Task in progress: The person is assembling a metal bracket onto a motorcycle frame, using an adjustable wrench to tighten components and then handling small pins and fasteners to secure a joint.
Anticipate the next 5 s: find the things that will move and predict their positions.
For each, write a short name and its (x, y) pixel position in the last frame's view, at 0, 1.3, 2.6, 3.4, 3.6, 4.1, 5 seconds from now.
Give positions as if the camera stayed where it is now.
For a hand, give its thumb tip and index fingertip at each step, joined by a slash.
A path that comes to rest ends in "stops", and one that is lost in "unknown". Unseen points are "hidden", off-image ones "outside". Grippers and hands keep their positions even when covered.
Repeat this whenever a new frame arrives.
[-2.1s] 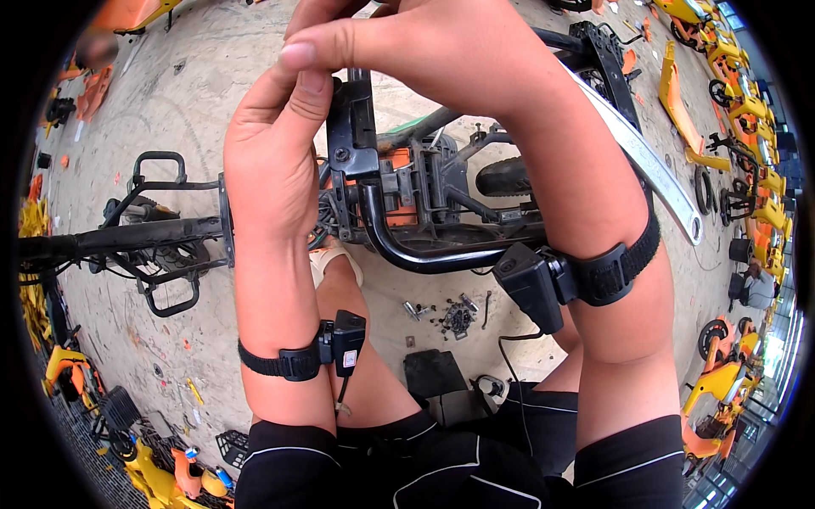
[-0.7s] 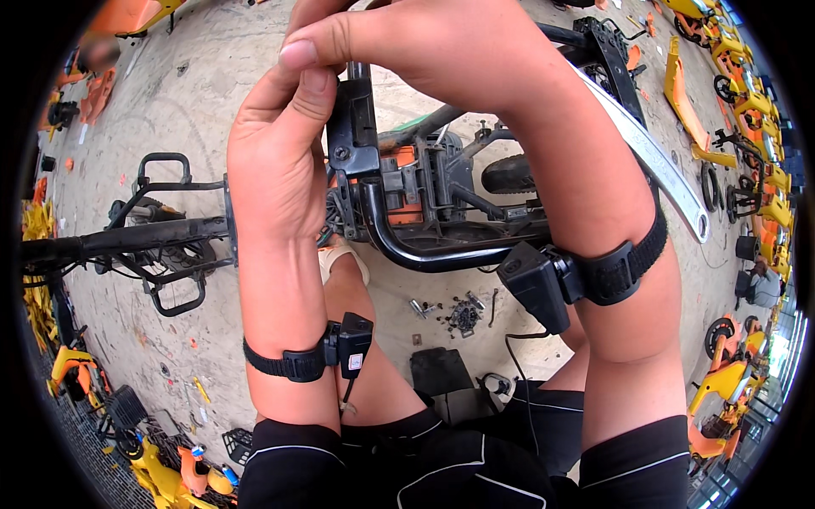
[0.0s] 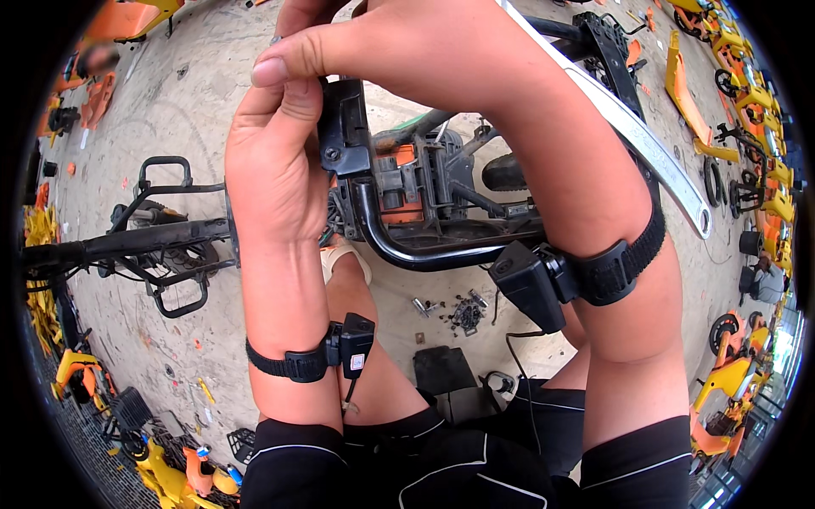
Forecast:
metal screwdriver bit: hidden hidden hidden (298, 64) (285, 47) (309, 72) (313, 72)
left hand: (296, 66)/(324, 35) (301, 61)/(317, 24) (292, 67)/(319, 33) (281, 72)/(310, 40) (301, 70)/(322, 40) (291, 75)/(306, 41) (299, 73)/(316, 35)
right hand: (251, 49)/(283, 35) (276, 50)/(268, 52) (268, 52)/(266, 54) (272, 45)/(273, 39) (280, 63)/(282, 56) (261, 56)/(265, 58) (262, 64)/(271, 49)

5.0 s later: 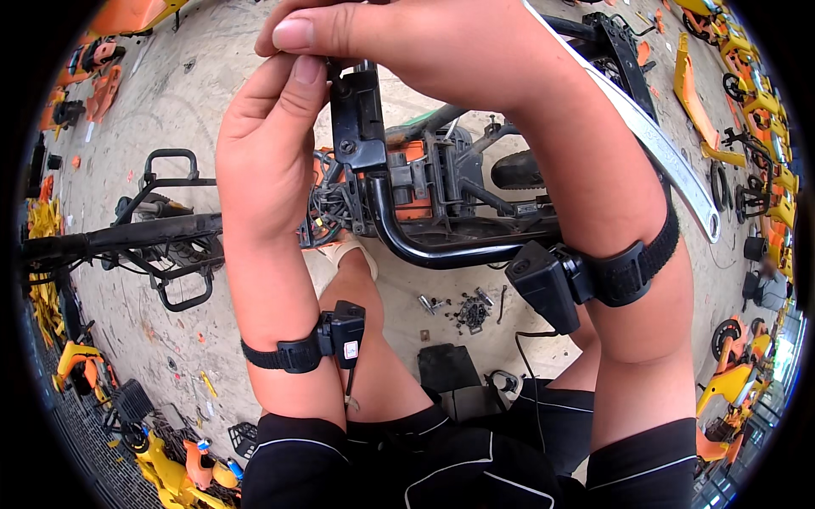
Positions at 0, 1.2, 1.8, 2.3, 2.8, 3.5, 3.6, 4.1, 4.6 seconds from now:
metal screwdriver bit: (329, 62) (296, 15) (325, 60) (293, 24) (315, 40) (315, 51) (317, 49) (298, 12) (322, 41)
left hand: (313, 63)/(330, 25) (301, 57)/(322, 31) (305, 58)/(328, 27) (301, 58)/(327, 31) (301, 61)/(327, 33) (297, 63)/(322, 33) (294, 64)/(324, 35) (310, 57)/(327, 32) (309, 64)/(328, 35)
right hand: (278, 50)/(286, 37) (292, 19)/(293, 25) (280, 41)/(292, 31) (301, 24)/(302, 19) (303, 28)/(299, 23) (296, 31)/(289, 33) (301, 19)/(292, 28) (288, 32)/(290, 26) (296, 17)/(317, 33)

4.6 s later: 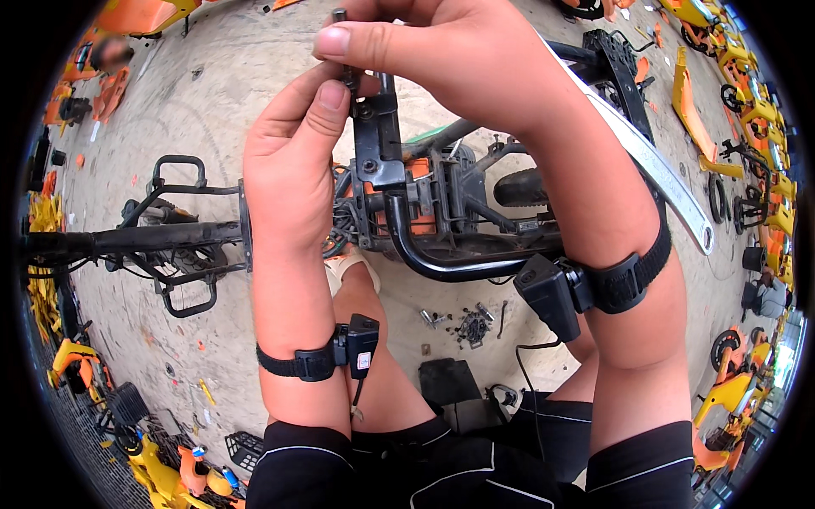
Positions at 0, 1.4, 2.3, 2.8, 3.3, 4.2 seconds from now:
metal screwdriver bit: (346, 64) (563, 336) (549, 327) (549, 340) (556, 336) (557, 326)
small black bolt: (355, 104) (512, 422) (534, 319) (534, 338) (532, 332) (540, 325)
left hand: (333, 85)/(349, 57) (502, 436)/(502, 402) (527, 329)/(536, 299) (517, 347)/(538, 320) (511, 330)/(538, 317) (536, 328)/(537, 313)
right hand: (327, 40)/(344, 56) (572, 341)/(571, 325) (561, 332)/(553, 318) (549, 351)/(552, 335) (563, 345)/(560, 331) (563, 333)/(566, 325)

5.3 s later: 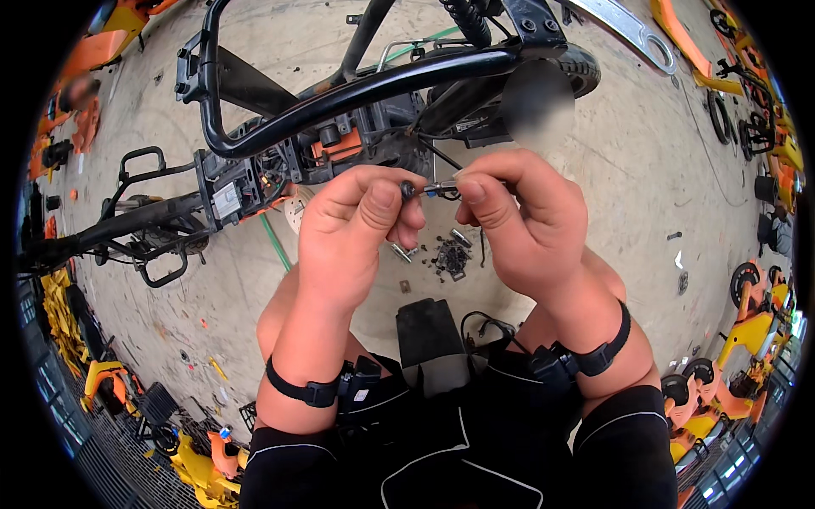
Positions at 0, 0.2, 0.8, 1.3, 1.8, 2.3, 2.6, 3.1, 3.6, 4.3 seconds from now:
metal screwdriver bit: (442, 187) (435, 192) (440, 190) (488, 144) (445, 183) (440, 183) (440, 178) (464, 164) (441, 178) (437, 171)
small black bolt: (407, 190) (410, 192) (413, 191) (420, 190) (416, 182) (415, 186) (421, 181) (408, 172) (413, 176) (406, 172)
left hand: (382, 183)/(415, 183) (391, 190)/(417, 183) (407, 198)/(409, 188) (407, 180)/(425, 187) (397, 174)/(424, 177) (400, 174)/(421, 177) (407, 171)/(420, 174) (395, 159)/(419, 163) (402, 178)/(420, 160) (414, 181)/(413, 152)
right hand: (457, 186)/(460, 182) (454, 188)/(455, 182) (459, 171)/(445, 183) (511, 135)/(496, 146) (459, 183)/(458, 176) (456, 180)/(451, 172) (457, 171)/(454, 176) (469, 164)/(470, 161) (458, 174)/(459, 169) (448, 173)/(454, 164)

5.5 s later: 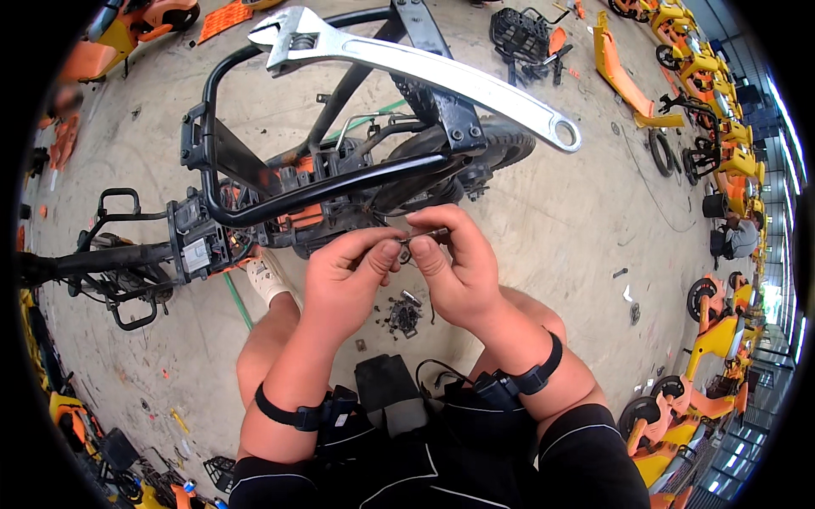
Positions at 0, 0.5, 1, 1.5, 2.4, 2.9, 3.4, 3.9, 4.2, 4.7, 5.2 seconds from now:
metal screwdriver bit: (425, 237) (447, 254) (482, 181) (515, 106) (489, 99) (471, 91) hidden hidden hidden hidden hidden
left hand: (395, 244)/(401, 235) (405, 234)/(422, 261) (366, 209)/(410, 221) (377, 235)/(396, 231) (407, 238)/(415, 230) (414, 146)/(407, 100) (473, 79)/(475, 58) (459, 86)/(463, 59) (462, 81)/(470, 66) (467, 87)/(469, 57) (452, 94)/(453, 63)
right hand: (410, 242)/(411, 221) (418, 264)/(428, 245) (396, 223)/(399, 205) (489, 113)/(500, 95) (459, 115)/(472, 102) (459, 112)/(472, 100) (471, 114)/(473, 91) (476, 113)/(470, 97) (477, 100)/(466, 86) (477, 109)/(470, 91) (470, 112)/(465, 96)

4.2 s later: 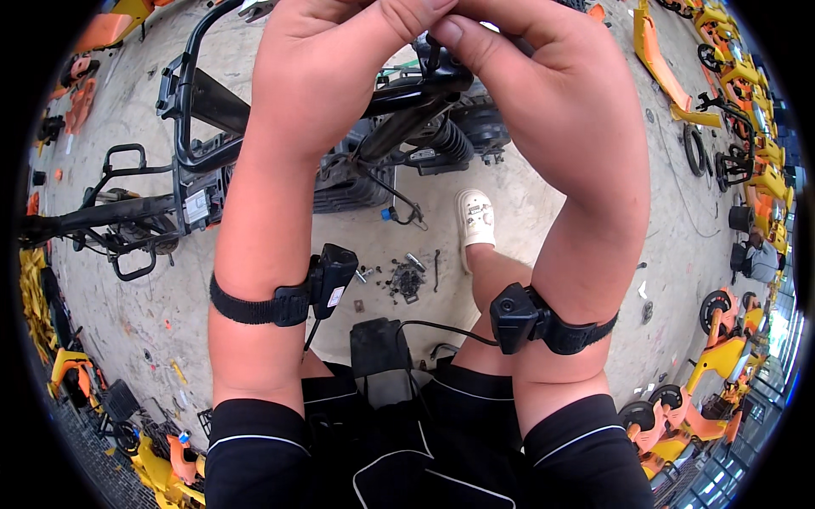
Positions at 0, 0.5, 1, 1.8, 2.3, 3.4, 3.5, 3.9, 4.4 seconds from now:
left hand: outside (438, 3)/outside (421, 13)/outside (432, 11)/outside (431, 9)/outside (432, 2)/outside (430, 2)/outside (436, 12)/outside (439, 4)/outside
right hand: (440, 9)/outside (445, 23)/(440, 7) (445, 34)/(442, 18) (446, 32)/(446, 9) (449, 28)/(442, 4) (448, 34)/(445, 7) (452, 35)/(450, 10) (452, 35)/(450, 8) (447, 34)/(447, 15)

